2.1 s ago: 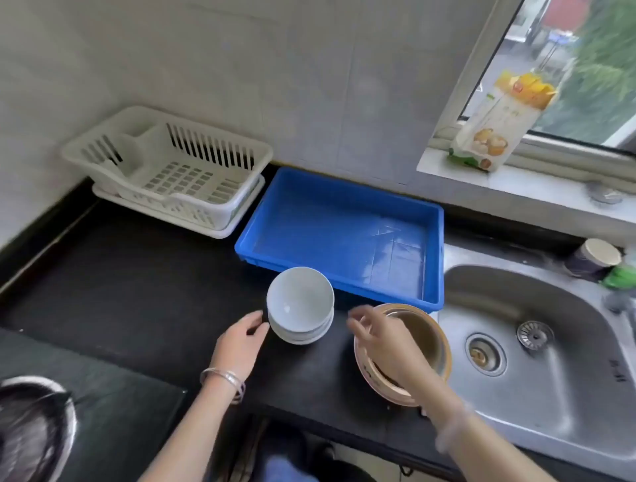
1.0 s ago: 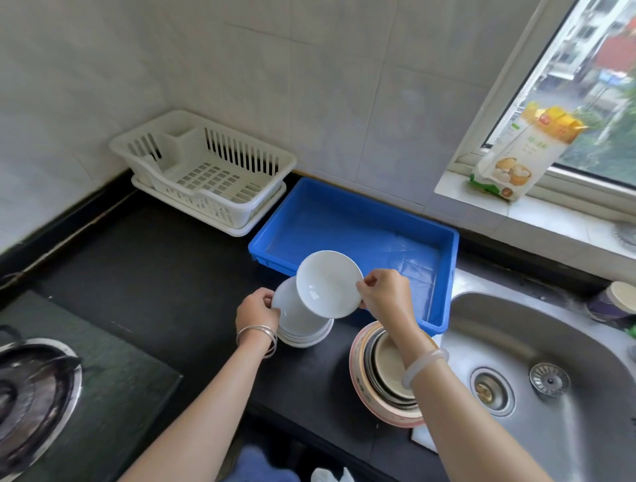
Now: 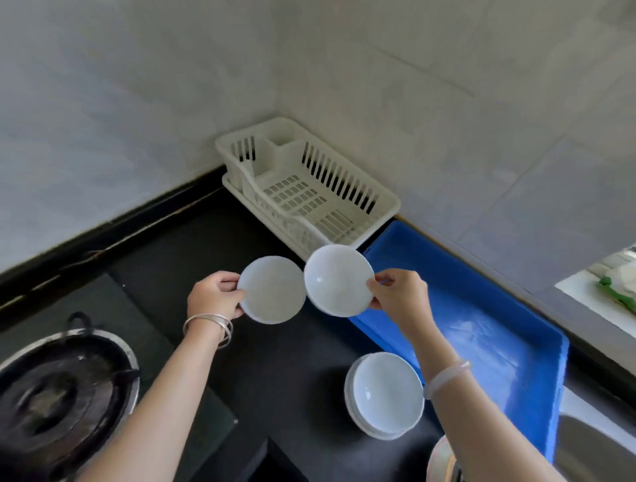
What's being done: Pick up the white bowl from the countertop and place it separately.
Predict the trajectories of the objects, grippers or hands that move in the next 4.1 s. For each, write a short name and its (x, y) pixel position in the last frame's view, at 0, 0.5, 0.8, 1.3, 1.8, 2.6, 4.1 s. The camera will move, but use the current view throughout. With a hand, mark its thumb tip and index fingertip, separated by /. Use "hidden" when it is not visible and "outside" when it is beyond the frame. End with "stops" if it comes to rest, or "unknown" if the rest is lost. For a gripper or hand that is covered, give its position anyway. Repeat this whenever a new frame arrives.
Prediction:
small white bowl: (339, 280) (245, 240) (223, 226) (217, 223) (205, 209) (198, 202) (198, 202)
bluish white bowl: (271, 289) (186, 256) (164, 247) (162, 242) (154, 228) stops
small white bowl: (387, 393) hidden hidden hidden hidden hidden (419, 383)
left hand: (242, 293)/(243, 276) (165, 268)/(157, 257) (145, 264)/(136, 255) (152, 259)/(144, 256) (149, 244)/(142, 245) (160, 253)/(160, 254) (358, 370)/(359, 359)
right hand: (375, 282)/(368, 284) (271, 245)/(267, 243) (248, 233)/(245, 230) (234, 230)/(240, 226) (220, 217)/(227, 213) (222, 206)/(227, 206) (456, 374)/(454, 375)

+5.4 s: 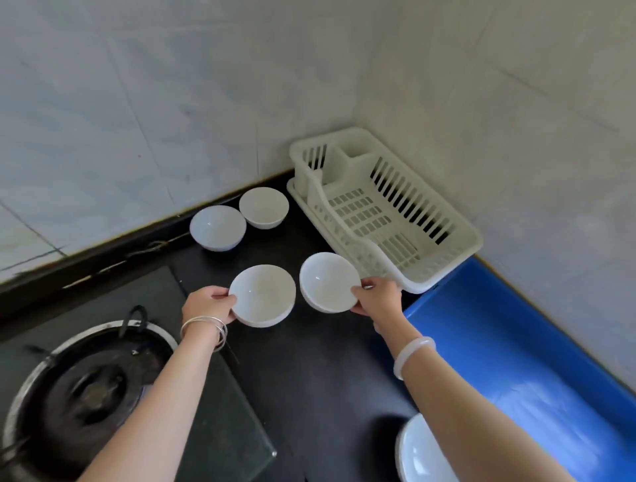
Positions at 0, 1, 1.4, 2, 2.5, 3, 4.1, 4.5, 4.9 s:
small white bowl: (330, 282) (298, 255) (289, 242) stops
white bowl: (262, 295) (241, 272) (242, 271) stops
shallow white bowl: (422, 453) (422, 453) (422, 453) (422, 453) (422, 453) (418, 439) (401, 362) (342, 302) (326, 296)
large white bowl: hidden hidden hidden hidden hidden hidden (332, 374) (271, 332) (262, 321)
left hand: (232, 300)/(232, 290) (219, 285)/(217, 282) (224, 285)/(220, 281) (226, 290)/(227, 282) (347, 373)/(350, 361) (405, 454)/(401, 425) (307, 386)/(303, 365) (246, 351)/(244, 335) (239, 341)/(235, 328)
right hand: (355, 289)/(355, 286) (316, 266)/(319, 262) (307, 254)/(310, 250) (311, 250)/(312, 252) (431, 389)/(419, 388) (477, 481)/outside (451, 386)/(445, 376) (372, 315)/(372, 310) (351, 305)/(355, 299)

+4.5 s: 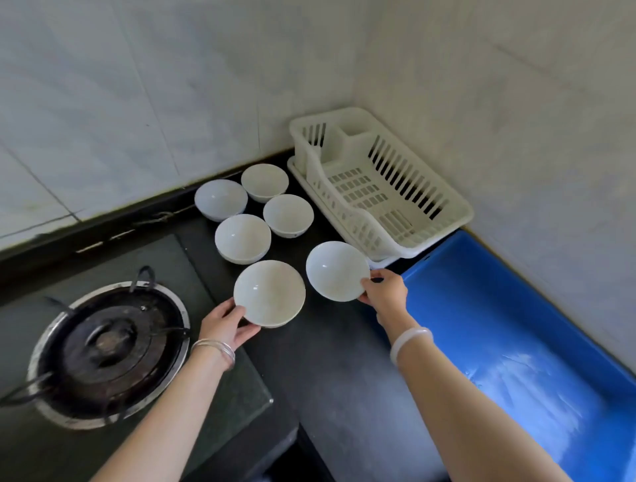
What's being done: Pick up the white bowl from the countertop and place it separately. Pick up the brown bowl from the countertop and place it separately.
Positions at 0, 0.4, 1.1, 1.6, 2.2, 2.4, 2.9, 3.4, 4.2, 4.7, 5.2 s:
shallow white bowl: (338, 270) (323, 267) (315, 257) stops
large white bowl: (269, 293) (262, 285) stops
small brown bowl: outside outside outside outside outside outside outside outside outside (557, 469) (376, 329)
brown bowl: hidden hidden hidden hidden hidden hidden hidden hidden outside (461, 430) (318, 349)
left hand: (246, 308)/(244, 295) (239, 300)/(236, 290) (240, 301)/(237, 294) (240, 304)/(240, 297) (427, 439)/(426, 420) outside outside outside outside (438, 412)/(442, 419) (288, 350)/(291, 352)
right hand: (364, 280)/(365, 275) (346, 273)/(349, 267) (335, 268)/(336, 266) (335, 269)/(337, 269) (524, 464)/(511, 448) outside outside outside outside outside/(574, 478) (399, 341)/(396, 337)

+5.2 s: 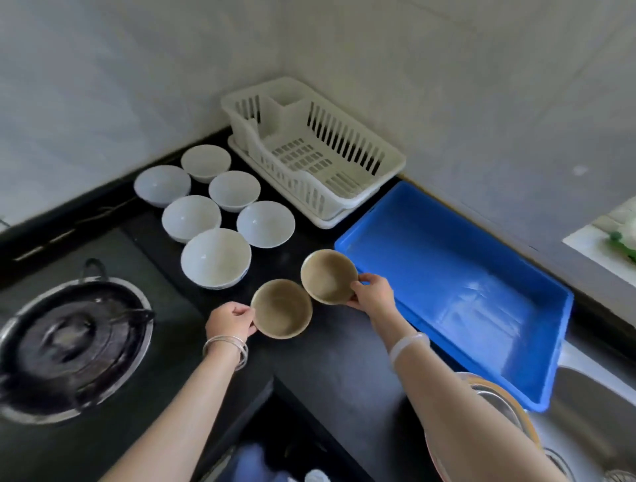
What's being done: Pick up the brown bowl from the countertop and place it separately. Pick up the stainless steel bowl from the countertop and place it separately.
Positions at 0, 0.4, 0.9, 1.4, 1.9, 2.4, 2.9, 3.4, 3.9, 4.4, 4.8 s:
small brown bowl: (329, 276) (300, 265) stops
brown bowl: (281, 308) (261, 303) stops
small stainless steel bowl: (496, 408) (496, 408) (496, 408) (496, 408) (496, 408) (507, 448) (549, 460) (564, 436) (492, 365) (373, 320) (346, 305)
stainless steel bowl: hidden hidden hidden hidden hidden hidden (465, 434) (482, 407) (408, 349) (317, 348) (300, 342)
left hand: (251, 312)/(254, 313) (232, 312)/(234, 312) (230, 306)/(231, 303) (260, 304)/(258, 286) (454, 397)/(451, 381) (461, 403)/(466, 393) (469, 401)/(473, 401) (469, 381)/(477, 386) (383, 340)/(386, 337) (290, 349)/(288, 344) (271, 346)/(271, 343)
right hand: (353, 285)/(349, 281) (321, 272)/(321, 267) (317, 268)/(318, 265) (375, 294)/(365, 292) (517, 437)/(513, 433) (533, 446)/(540, 454) (567, 463)/(583, 476) (588, 450)/(582, 440) (516, 377)/(516, 374) (398, 330)/(395, 326) (370, 313)/(370, 309)

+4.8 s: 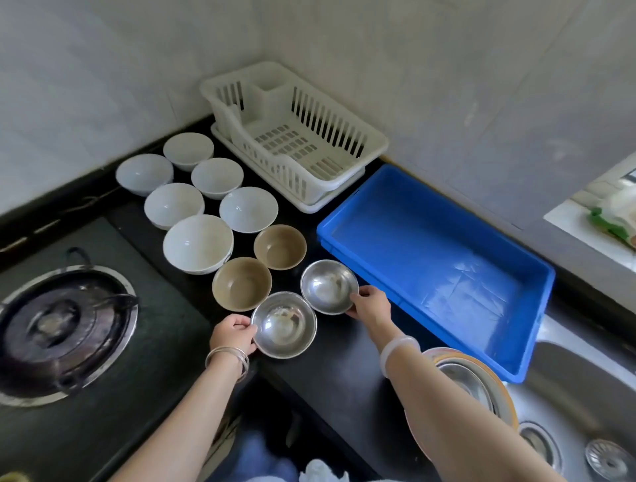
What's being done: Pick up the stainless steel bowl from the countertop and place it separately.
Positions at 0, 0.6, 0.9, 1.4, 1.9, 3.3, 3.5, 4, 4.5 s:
small stainless steel bowl: (465, 387) (465, 387) (465, 387) (465, 387) (478, 418) (559, 434) (566, 431) (465, 339) (388, 325)
large stainless steel bowl: hidden hidden hidden hidden hidden (502, 429) (511, 424) (409, 386) (353, 392)
left hand: (254, 328)/(254, 324) (249, 324)/(250, 319) (250, 326)/(252, 315) (402, 353)/(399, 337) (431, 385)/(439, 359) (455, 363)/(457, 364) (455, 353)/(456, 354) (357, 340)/(357, 334) (314, 360)/(313, 357)
right hand: (353, 294)/(353, 290) (344, 289)/(345, 287) (357, 294)/(359, 286) (483, 415)/(510, 405) (502, 427)/(509, 413) (571, 447)/(568, 444) (577, 442)/(574, 440) (482, 346)/(482, 347) (419, 330)/(412, 331)

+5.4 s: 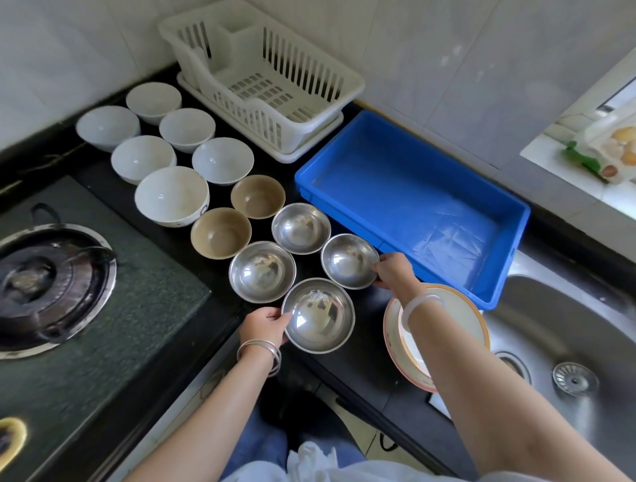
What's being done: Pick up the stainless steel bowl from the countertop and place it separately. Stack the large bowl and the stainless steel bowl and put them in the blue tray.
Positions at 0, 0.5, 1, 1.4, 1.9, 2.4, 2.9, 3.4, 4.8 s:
large stainless steel bowl: (318, 315) (318, 312) (333, 310) stops
large orange-rimmed bowl: (442, 333) (442, 333) (442, 333) (443, 332) (425, 325) (440, 328) (519, 404) (504, 427) (505, 428)
large pink-rimmed elephant bowl: (397, 347) (397, 347) (397, 347) (397, 347) (397, 347) (397, 347) (397, 347) (397, 347) (426, 330)
left hand: (291, 315)/(291, 315) (286, 312)/(290, 309) (333, 286)/(332, 278) (403, 315)/(400, 300) (386, 294)/(398, 286) (399, 290)/(415, 282) (480, 347)/(485, 341) (474, 378)/(476, 370) (377, 305)/(385, 297)
right hand: (373, 267)/(371, 268) (373, 262)/(369, 263) (454, 290)/(450, 279) (485, 343)/(474, 343) (458, 349)/(451, 352) (473, 366)/(458, 373) (570, 457)/(553, 454) (544, 476)/(532, 473) (464, 327)/(454, 328)

